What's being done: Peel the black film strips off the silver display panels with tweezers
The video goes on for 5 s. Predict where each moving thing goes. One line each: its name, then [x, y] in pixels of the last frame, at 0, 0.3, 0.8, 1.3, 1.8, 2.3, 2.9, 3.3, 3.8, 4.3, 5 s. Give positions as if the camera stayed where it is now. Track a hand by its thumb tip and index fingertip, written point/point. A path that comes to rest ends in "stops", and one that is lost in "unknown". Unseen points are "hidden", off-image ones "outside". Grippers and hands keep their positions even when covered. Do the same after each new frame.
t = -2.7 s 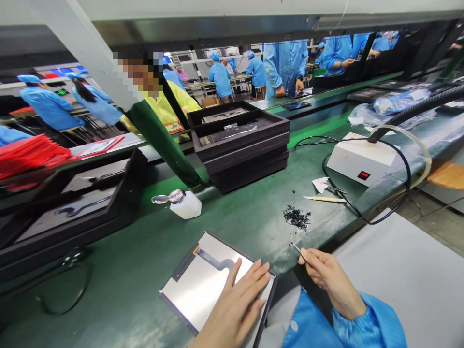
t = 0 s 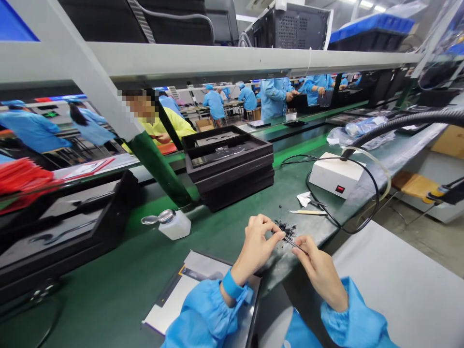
metal tweezers: [296, 246] [304, 250] [286, 302] [278, 308] [274, 324] [273, 321] [272, 318] [273, 318] [273, 316] [273, 311] [273, 312]
left hand: [282, 231]/[280, 237] [262, 210]/[261, 217] [255, 237]/[259, 240] [256, 328]/[260, 282] [245, 343]/[256, 295] [244, 342]/[256, 295] [244, 341]/[256, 294] [244, 344]/[255, 295] stops
right hand: [294, 247]/[294, 248] [303, 250]/[304, 254] [285, 303]/[281, 305] [279, 312]/[275, 314] [275, 323]/[272, 334] [275, 319]/[273, 331] [274, 317]/[277, 334] [274, 316]/[276, 328] [272, 314]/[276, 327] [271, 309]/[277, 324] [272, 312]/[276, 322]

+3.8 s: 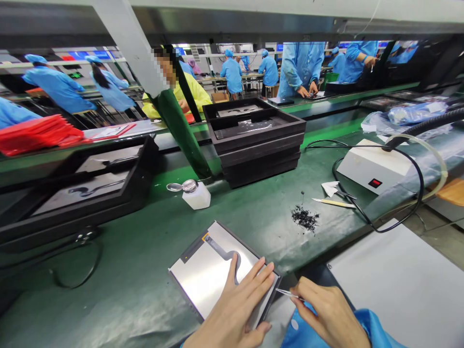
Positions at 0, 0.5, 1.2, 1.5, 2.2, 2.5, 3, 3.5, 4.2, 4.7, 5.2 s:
metal tweezers: [292, 296] [293, 291] [292, 291] [292, 290] [292, 291] [292, 289] [290, 289] [293, 290] [300, 286] stops
left hand: [260, 312]/[277, 274] [263, 314]/[278, 274] [262, 314]/[277, 276] [261, 313]/[277, 275] [266, 316]/[278, 275] [266, 318]/[278, 275] [266, 315]/[280, 274] [263, 311]/[278, 279] [267, 308]/[274, 293] stops
right hand: [294, 295]/[294, 305] [292, 290]/[294, 303] [292, 293]/[293, 300] [292, 290]/[293, 298] [291, 291]/[292, 298] [292, 289]/[292, 298] [292, 288]/[292, 298] [294, 292]/[294, 299] [302, 288]/[300, 292] stops

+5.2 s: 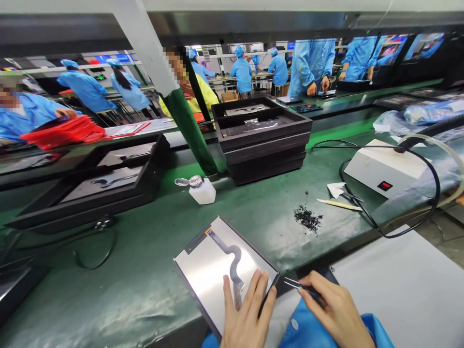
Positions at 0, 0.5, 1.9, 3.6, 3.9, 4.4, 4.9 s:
metal tweezers: [299, 285] [300, 285] [301, 286] [312, 299] [302, 304] [286, 305] [283, 302]
left hand: [264, 305]/[274, 289] [262, 303]/[275, 287] [261, 303]/[274, 288] [259, 296]/[274, 282] [251, 308]/[269, 296] [246, 313]/[266, 292] [245, 315]/[265, 294]
right hand: [300, 288]/[299, 290] [301, 288]/[299, 289] [302, 287]/[299, 290] [312, 303]/[309, 306] [304, 309]/[299, 309] [291, 307]/[285, 308] [291, 305]/[285, 312]

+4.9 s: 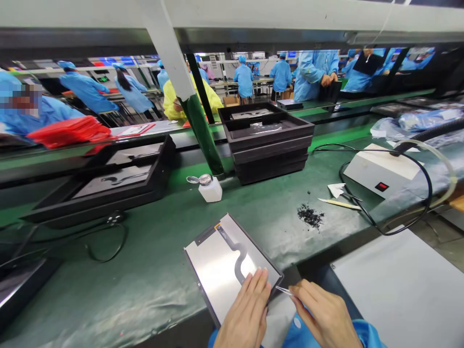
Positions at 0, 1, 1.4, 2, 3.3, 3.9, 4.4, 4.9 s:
metal tweezers: [289, 292] [288, 294] [289, 297] [289, 296] [308, 274] [315, 263] [317, 254] [318, 248]
thin black film strip: hidden hidden hidden [280, 282] [299, 262] [307, 246] [309, 238] [308, 233]
right hand: [296, 294]/[291, 301] [289, 293]/[294, 312] [286, 293]/[290, 306] [288, 291]/[290, 306] [310, 267]/[304, 282] [317, 257]/[309, 269] [318, 246]/[313, 259] [315, 240]/[313, 252]

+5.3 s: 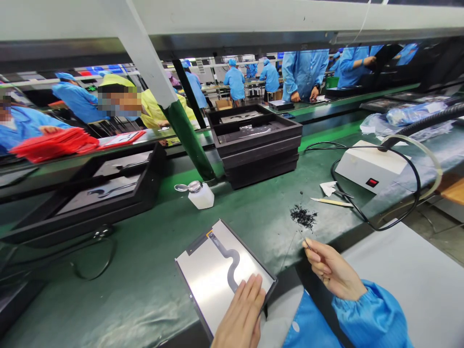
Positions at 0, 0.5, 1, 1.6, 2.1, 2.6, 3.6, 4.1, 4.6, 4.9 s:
silver display panel: [224, 279] [225, 279] [214, 287] [214, 291] [218, 287] stops
metal tweezers: [307, 246] [304, 249] [281, 280] [272, 312] [272, 322] [271, 322] [272, 324] [272, 322] [272, 321] [272, 317]
thin black film strip: [294, 237] [292, 242] [271, 268] hidden hidden hidden hidden hidden hidden hidden
left hand: [249, 310]/[267, 286] [245, 318]/[265, 299] [246, 340]/[254, 306] [254, 307]/[257, 321] [249, 318]/[258, 326] [257, 297]/[260, 310] [248, 333]/[253, 301] stops
right hand: [304, 239]/[304, 248] [303, 244]/[304, 259] [280, 276]/[282, 292] [271, 311]/[284, 326] [271, 317]/[280, 331] [267, 327]/[282, 335] [270, 316]/[276, 340] unknown

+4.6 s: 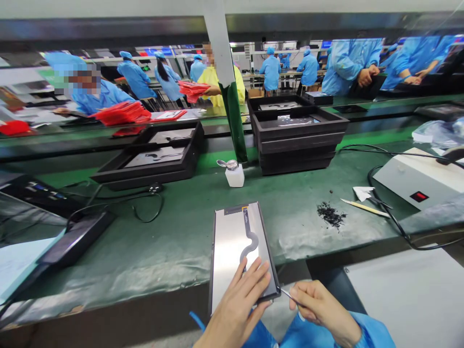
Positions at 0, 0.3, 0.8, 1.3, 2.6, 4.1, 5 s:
metal tweezers: [290, 296] [290, 292] [288, 280] [286, 265] [278, 230] [272, 205] [300, 218]
thin black film strip: hidden hidden [278, 274] [276, 258] [270, 226] [264, 200] [289, 215]
left hand: [266, 297]/[275, 273] [264, 296]/[275, 273] [265, 296]/[274, 275] [265, 296]/[273, 275] [264, 296]/[273, 275] [263, 294]/[273, 274] [275, 309]/[275, 270]
right hand: [289, 285]/[292, 309] [289, 281]/[291, 306] [288, 271]/[290, 293] [285, 257]/[287, 276] [273, 224]/[278, 238] [265, 199]/[271, 212] [298, 219]/[304, 229]

